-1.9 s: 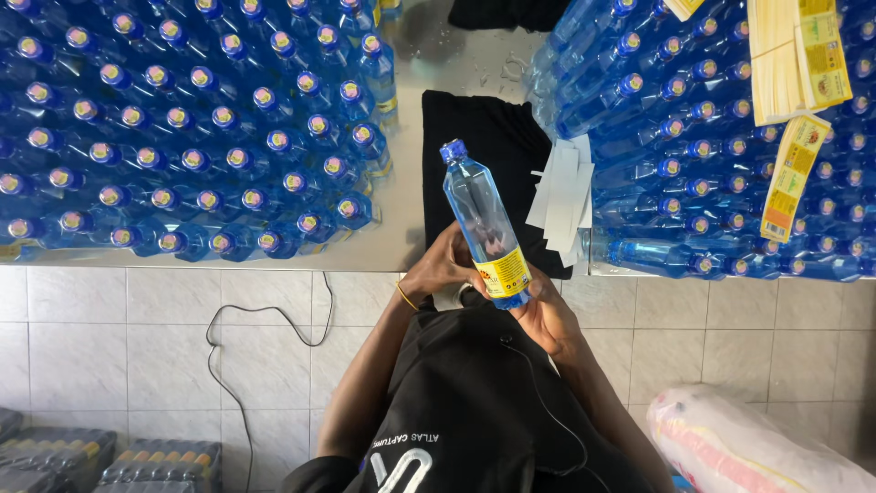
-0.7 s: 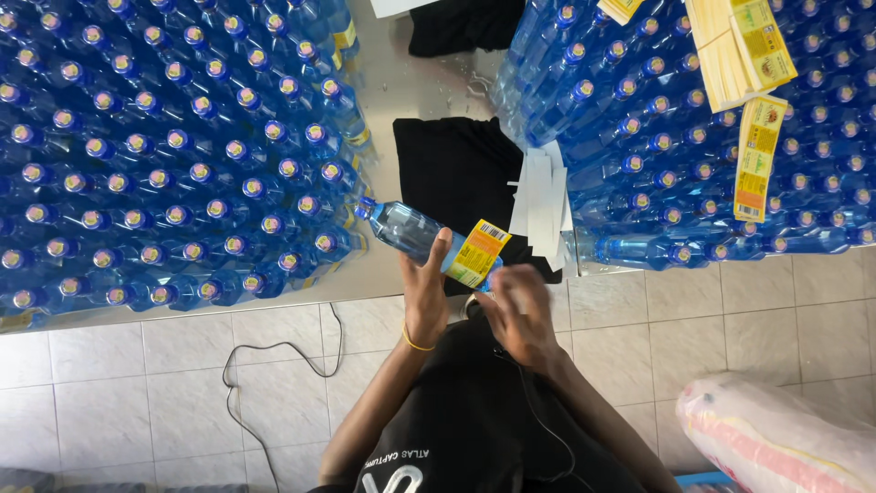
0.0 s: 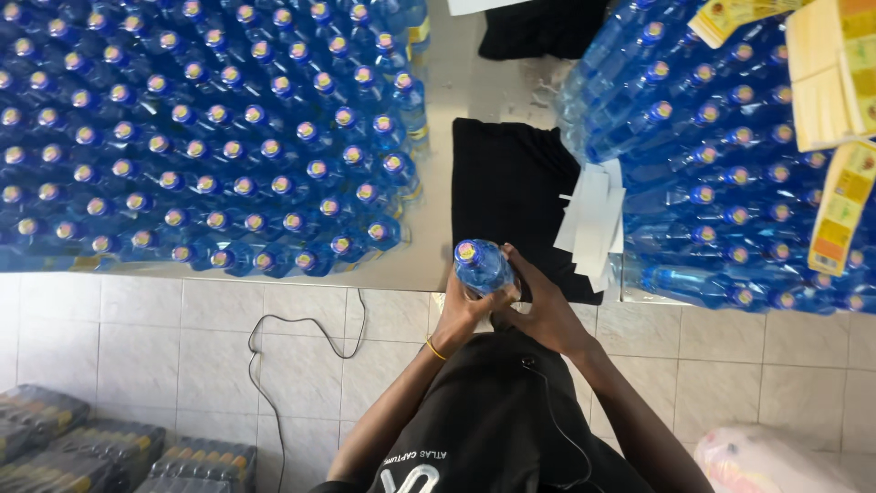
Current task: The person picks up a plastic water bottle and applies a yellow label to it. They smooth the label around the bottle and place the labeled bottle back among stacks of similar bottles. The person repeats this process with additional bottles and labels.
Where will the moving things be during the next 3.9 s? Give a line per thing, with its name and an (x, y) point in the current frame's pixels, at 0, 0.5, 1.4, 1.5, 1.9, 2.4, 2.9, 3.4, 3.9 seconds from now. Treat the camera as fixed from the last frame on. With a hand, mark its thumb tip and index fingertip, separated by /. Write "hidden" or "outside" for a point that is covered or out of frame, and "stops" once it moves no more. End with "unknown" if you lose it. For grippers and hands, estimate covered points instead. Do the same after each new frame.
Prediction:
blue plastic water bottle with yellow label: (482, 268) (435, 242) (417, 227) (405, 217) hidden hidden hidden hidden hidden
blue plastic water bottle: hidden hidden hidden hidden hidden (652, 245) (619, 249) (519, 240) (518, 248)
yellow label: hidden hidden hidden hidden hidden (822, 201) (820, 209) (846, 230) (603, 248)
left hand: (509, 297)/(486, 255) (461, 237)/(439, 226) (442, 251)/(415, 239) (452, 258)/(421, 240) (488, 260)/(489, 238) (650, 276)/(668, 225) (635, 265)/(617, 224) (517, 211)/(493, 200) (515, 216)/(500, 192)
right hand: (494, 304)/(509, 244) (445, 264)/(447, 225) (429, 235)/(416, 210) (420, 232)/(411, 209) (542, 237)/(544, 215) (773, 264)/(796, 244) (802, 268)/(815, 253) (870, 287)/outside (658, 270)/(658, 260)

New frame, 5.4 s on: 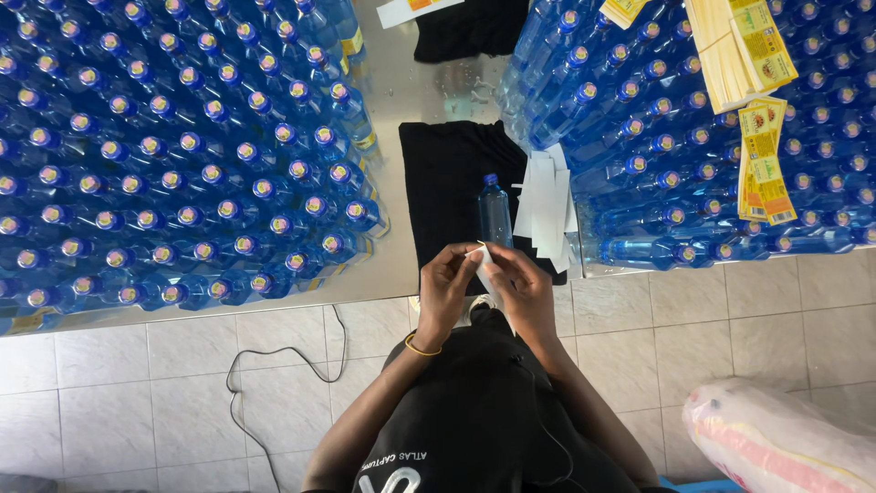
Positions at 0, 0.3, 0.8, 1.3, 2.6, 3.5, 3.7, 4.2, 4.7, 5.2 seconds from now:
yellow label: (486, 267) (494, 285) (502, 281) (483, 253) (522, 255) (610, 284) (660, 315) (543, 228) (481, 235) (490, 259)
left hand: (480, 253)/(482, 248) (490, 265)/(491, 257) (495, 263)/(496, 254) (451, 239)/(454, 234) (528, 273)/(520, 242) (496, 158)/(497, 157) (523, 156)/(523, 152) (537, 256)/(530, 227) (464, 242)/(457, 237) (478, 261)/(465, 264)
right hand: (484, 266)/(487, 246) (501, 260)/(496, 251) (514, 254)/(508, 250) (527, 267)/(514, 254) (524, 255)/(520, 250) (655, 325)/(647, 320) (682, 329)/(680, 326) (552, 230)/(549, 225) (517, 265)/(511, 266) (507, 257)/(511, 257)

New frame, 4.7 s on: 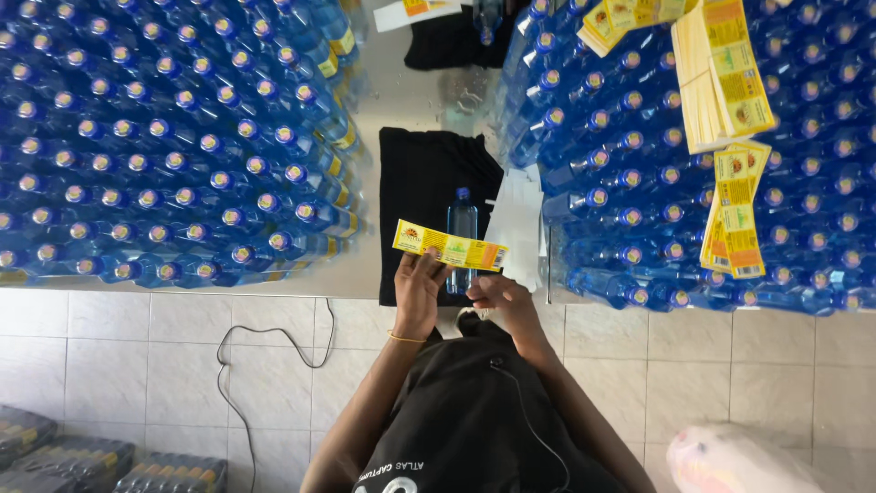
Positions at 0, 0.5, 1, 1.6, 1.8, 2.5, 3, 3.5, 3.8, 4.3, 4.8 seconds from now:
blue plastic water bottle: (463, 238) (463, 238) (463, 238) (463, 238) (463, 238) (456, 241) (433, 246) (408, 253) (414, 253) (425, 261) (419, 250)
yellow label: (449, 246) (461, 271) (463, 272) (463, 273) (463, 273) (477, 275) (473, 269) (454, 280) (443, 296) (430, 303) (423, 299)
left hand: (431, 251)/(427, 246) (448, 272)/(437, 273) (449, 271)/(439, 273) (449, 272)/(439, 276) (451, 272)/(441, 275) (459, 284)/(447, 245) (465, 291)/(443, 230) (441, 299)/(417, 246) (432, 296)/(410, 238) (404, 303)/(415, 270) (406, 288)/(420, 249)
right hand: (481, 282)/(476, 282) (479, 271)/(487, 271) (477, 270)/(486, 269) (478, 270)/(488, 270) (474, 272)/(486, 270) (473, 293)/(497, 267) (462, 299)/(525, 253) (433, 305)/(464, 257) (424, 308)/(442, 263) (440, 322)/(432, 284) (410, 321)/(425, 262)

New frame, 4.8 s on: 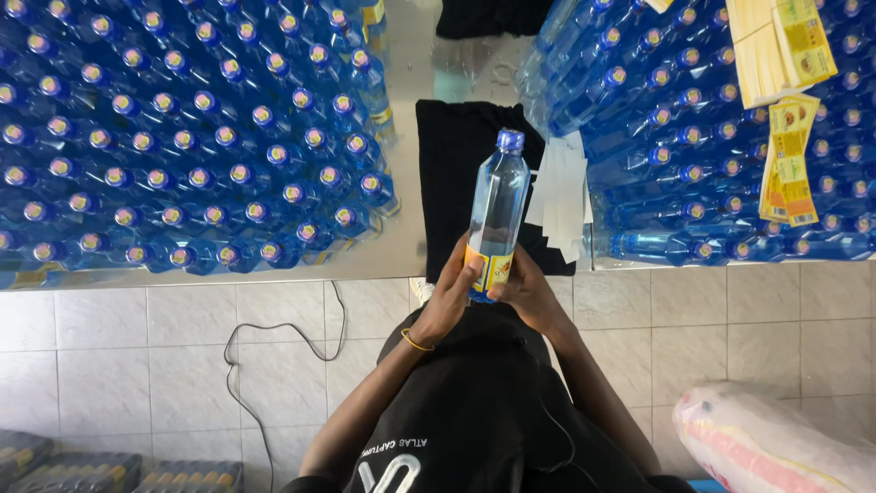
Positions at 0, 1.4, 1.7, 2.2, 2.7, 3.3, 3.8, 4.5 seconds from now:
blue plastic water bottle: (497, 216) (396, 125) hidden hidden hidden hidden hidden (394, 120)
blue plastic water bottle: hidden hidden hidden (683, 245) (642, 254) (543, 242) (491, 225) (505, 208)
yellow label: (790, 162) (790, 162) (790, 162) (790, 162) (779, 161) (720, 215) (554, 219) (500, 215)
left hand: (475, 259)/(480, 220) (409, 278)/(401, 251) (422, 231)/(429, 219) (647, 262)/(668, 242) (639, 277)/(663, 250) (530, 217)/(510, 204) (497, 203)/(479, 184) (454, 202)/(451, 194)
right hand: (478, 292)/(483, 234) (385, 160)/(402, 120) (434, 182)/(442, 152) (747, 221)/(770, 195) (766, 228)/(773, 207) (779, 267)/(784, 257) (587, 245)/(585, 235) (546, 237)/(559, 218)

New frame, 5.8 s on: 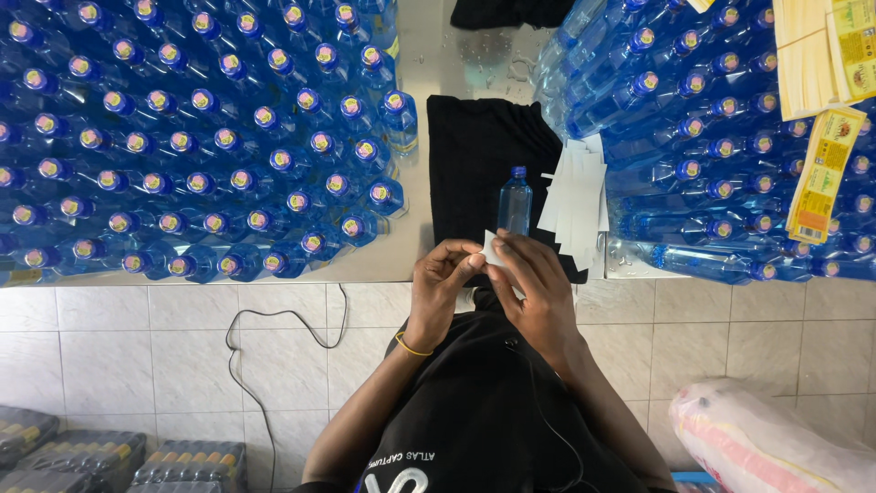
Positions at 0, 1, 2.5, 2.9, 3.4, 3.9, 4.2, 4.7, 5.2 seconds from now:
yellow label: (495, 253) (502, 269) (519, 244) (516, 259) (512, 263) (522, 272) (516, 276) (501, 291) (510, 286)
left hand: (479, 255)/(482, 248) (497, 252)/(496, 233) (479, 251)/(465, 233) (507, 271)/(494, 245) (492, 263)/(490, 254) (492, 265)/(495, 248) (494, 260)/(498, 250) (508, 266)/(503, 239) (513, 260)/(502, 239)
right hand: (488, 264)/(496, 243) (528, 252)/(521, 247) (565, 262)/(601, 241) (500, 273)/(516, 236) (494, 273)/(506, 243) (504, 277)/(522, 240) (510, 278)/(515, 250) (529, 265)/(522, 266) (536, 260)/(529, 268)

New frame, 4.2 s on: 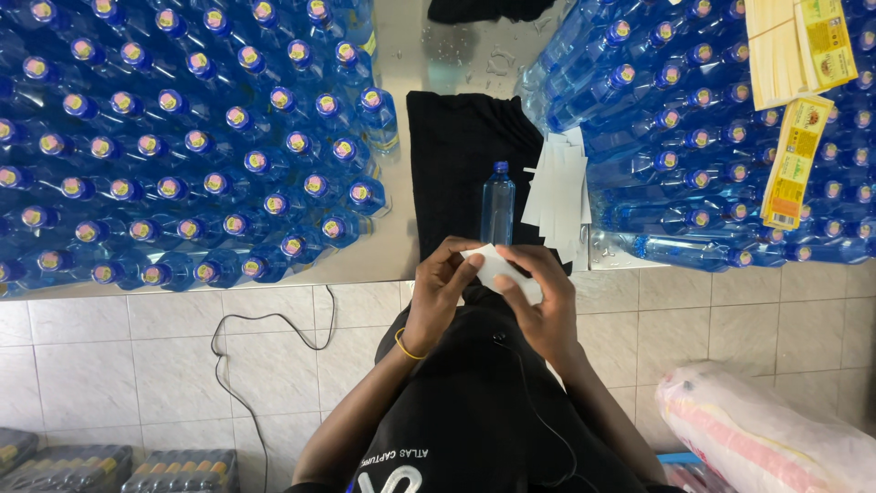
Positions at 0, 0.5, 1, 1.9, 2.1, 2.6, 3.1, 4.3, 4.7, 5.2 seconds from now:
yellow label: (501, 273) (487, 288) (496, 283) (522, 236) (508, 250) (511, 252) (516, 268) (517, 256) (555, 251) (586, 266)
left hand: (479, 257)/(483, 247) (493, 263)/(487, 236) (498, 257)/(487, 236) (497, 251)/(499, 245) (502, 253)/(504, 246) (502, 249)/(503, 243) (512, 257)/(513, 250) (502, 243)/(505, 223) (568, 281)/(564, 232) (582, 257)/(581, 237)
right hand: (496, 275)/(499, 247) (514, 261)/(507, 262) (521, 256)/(514, 264) (512, 251)/(517, 237) (504, 258)/(508, 239) (508, 257)/(511, 241) (525, 248)/(522, 244) (544, 251)/(541, 247) (561, 256)/(560, 242) (593, 255)/(591, 243)

